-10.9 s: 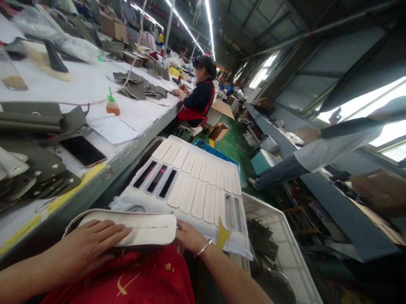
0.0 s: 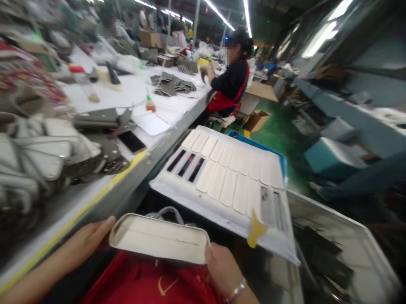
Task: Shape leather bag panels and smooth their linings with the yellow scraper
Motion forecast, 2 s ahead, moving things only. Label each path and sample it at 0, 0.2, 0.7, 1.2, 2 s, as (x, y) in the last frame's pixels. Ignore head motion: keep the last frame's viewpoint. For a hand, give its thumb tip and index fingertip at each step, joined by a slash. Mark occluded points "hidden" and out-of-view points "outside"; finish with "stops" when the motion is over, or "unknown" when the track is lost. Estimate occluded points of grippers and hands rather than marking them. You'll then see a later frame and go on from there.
left hand: (117, 220)/(112, 241) (107, 217)/(113, 239) (117, 224)/(112, 236) (119, 223)/(111, 236) (115, 225)/(110, 234)

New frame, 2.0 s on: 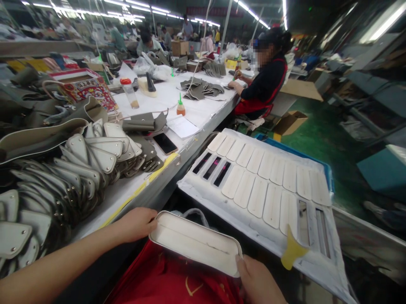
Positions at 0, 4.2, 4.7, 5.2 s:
right hand: (239, 253)/(237, 274) (230, 252)/(236, 265) (226, 252)/(235, 270) (237, 255)/(236, 246)

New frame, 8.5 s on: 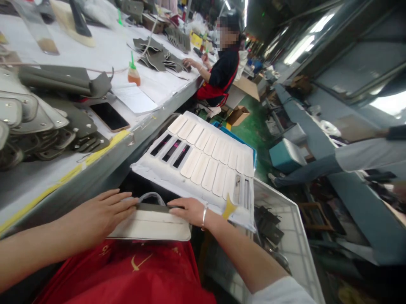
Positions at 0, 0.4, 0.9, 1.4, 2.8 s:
left hand: (117, 224)/(142, 216) (167, 244)/(170, 246) (172, 237)/(172, 241) (173, 235)/(172, 239) (173, 229)/(171, 233)
right hand: (172, 213)/(169, 207) (190, 249)/(186, 247) (189, 243)/(186, 246) (185, 240)/(194, 238) (180, 236)/(181, 256)

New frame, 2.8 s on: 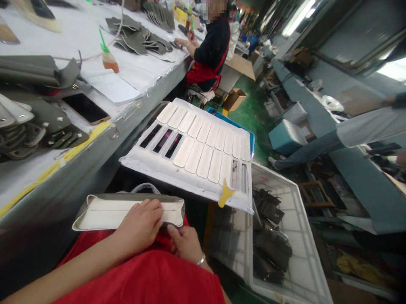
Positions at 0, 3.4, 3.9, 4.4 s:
grey leather bag panel with white lining: (127, 212) (112, 198) (117, 201) (154, 213)
left hand: (161, 216)/(160, 221) (80, 211)/(81, 217) (80, 215)/(82, 207) (135, 225)/(150, 223)
right hand: (169, 223)/(171, 241) (101, 206)/(95, 231) (91, 207)/(85, 237) (152, 218)/(140, 239)

